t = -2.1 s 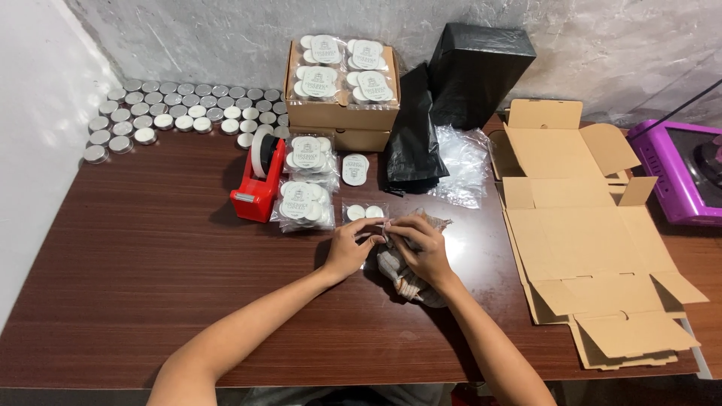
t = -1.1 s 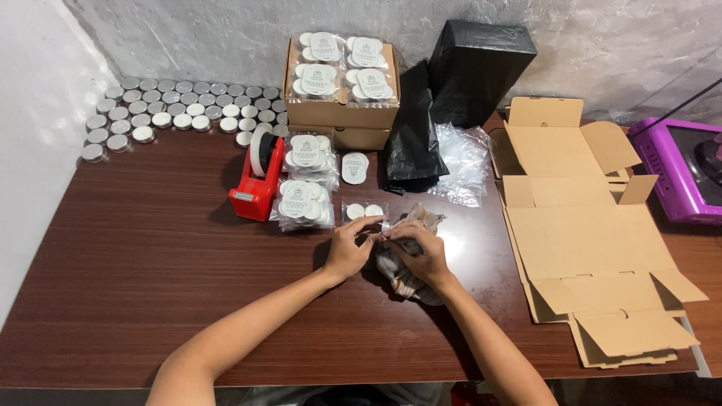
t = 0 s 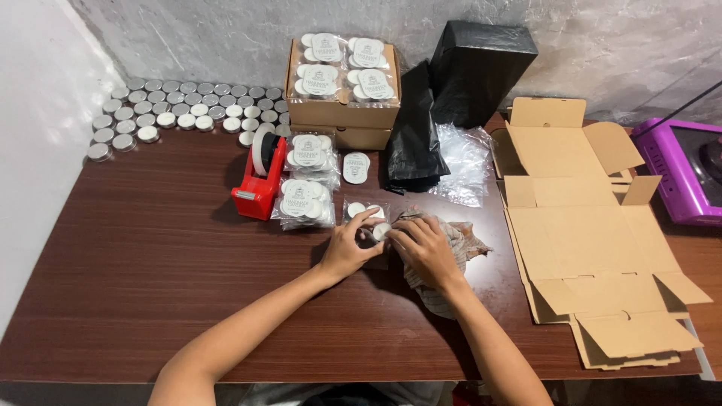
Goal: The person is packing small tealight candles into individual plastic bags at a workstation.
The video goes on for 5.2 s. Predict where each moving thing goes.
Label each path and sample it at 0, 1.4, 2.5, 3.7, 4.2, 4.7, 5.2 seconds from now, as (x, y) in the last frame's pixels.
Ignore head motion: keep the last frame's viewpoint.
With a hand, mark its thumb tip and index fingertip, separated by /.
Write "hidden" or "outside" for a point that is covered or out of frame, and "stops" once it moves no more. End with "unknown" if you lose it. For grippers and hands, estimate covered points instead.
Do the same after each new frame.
white tealight candle in metal cup: (381, 231) (382, 234) (385, 229) (365, 242) (374, 225) stops
left hand: (385, 243)/(379, 210) (351, 250)/(350, 248) (347, 254)/(348, 250) (352, 251)/(352, 248) (350, 248)/(350, 247) (348, 253)/(351, 247) (347, 257)/(348, 252)
right hand: (392, 237)/(388, 234) (390, 243)/(395, 240) (392, 240)/(396, 234) (368, 256)/(372, 255) (359, 264)/(364, 239) (365, 262)/(368, 255) (374, 249)/(381, 228)

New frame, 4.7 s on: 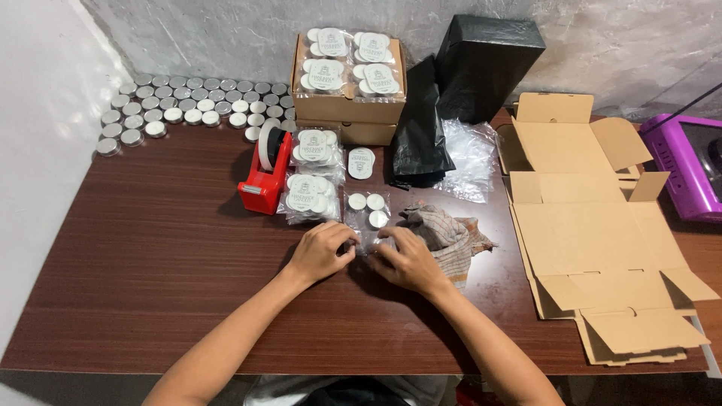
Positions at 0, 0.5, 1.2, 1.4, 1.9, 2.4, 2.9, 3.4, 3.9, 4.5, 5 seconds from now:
white tealight candle in metal cup: (253, 133) (253, 133) (253, 133) (253, 133) (251, 138) (224, 139) (278, 155) (397, 216) (391, 219) stops
grey striped cloth rag: (444, 246) (444, 246) (444, 246) (444, 246) (444, 246) (444, 246) (435, 255) (416, 252) (412, 256) stops
left hand: (353, 247)/(356, 241) (352, 252)/(354, 246) (220, 140)/(226, 135) (237, 151)/(232, 133) (252, 153)/(244, 141) (234, 142)/(224, 133) (288, 162)/(282, 145) (398, 226)/(396, 205) (394, 225)/(397, 209) (392, 224)/(391, 207) (391, 224)/(390, 205)
right hand: (371, 257)/(373, 249) (379, 244)/(387, 223) (377, 247)/(384, 222) (376, 245)/(385, 221) (375, 244)/(379, 223) (382, 239)/(379, 222) (422, 220)/(423, 206) (409, 215)/(408, 208) (398, 229)/(393, 220) (401, 223)/(395, 208) (396, 231)/(394, 229)

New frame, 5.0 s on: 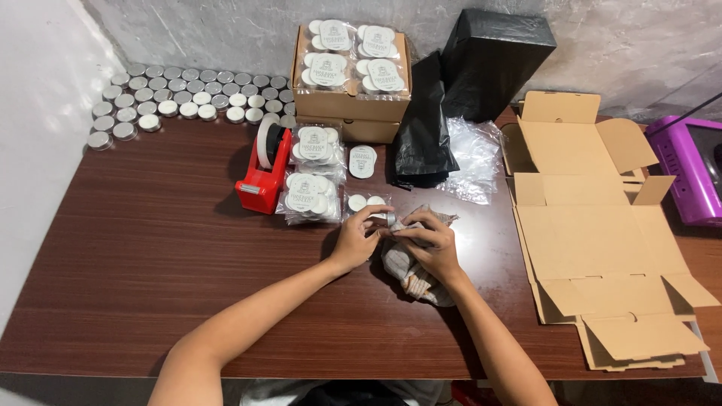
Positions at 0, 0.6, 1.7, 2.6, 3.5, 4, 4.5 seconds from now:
right hand: (397, 235)/(395, 233) (407, 222)/(401, 216) (398, 232)/(397, 229) (405, 221)/(402, 215) (394, 236)/(394, 238) (399, 226)/(399, 228) (405, 223)/(402, 226)

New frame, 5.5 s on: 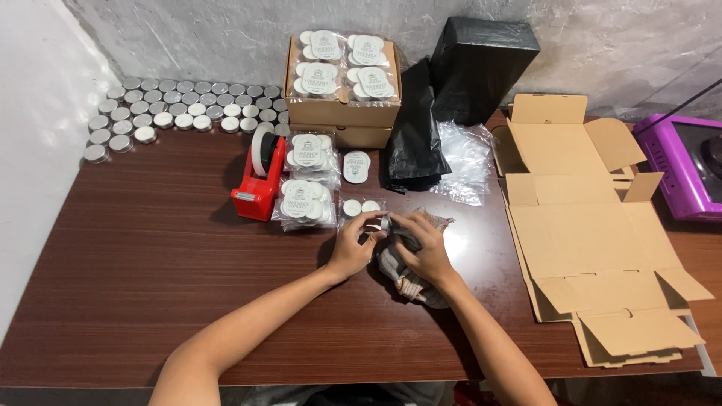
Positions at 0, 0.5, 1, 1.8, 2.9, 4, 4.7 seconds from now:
right hand: (395, 237)/(390, 217) (388, 243)/(383, 233) (402, 227)/(398, 215) (391, 237)/(388, 230) (405, 228)/(394, 216) stops

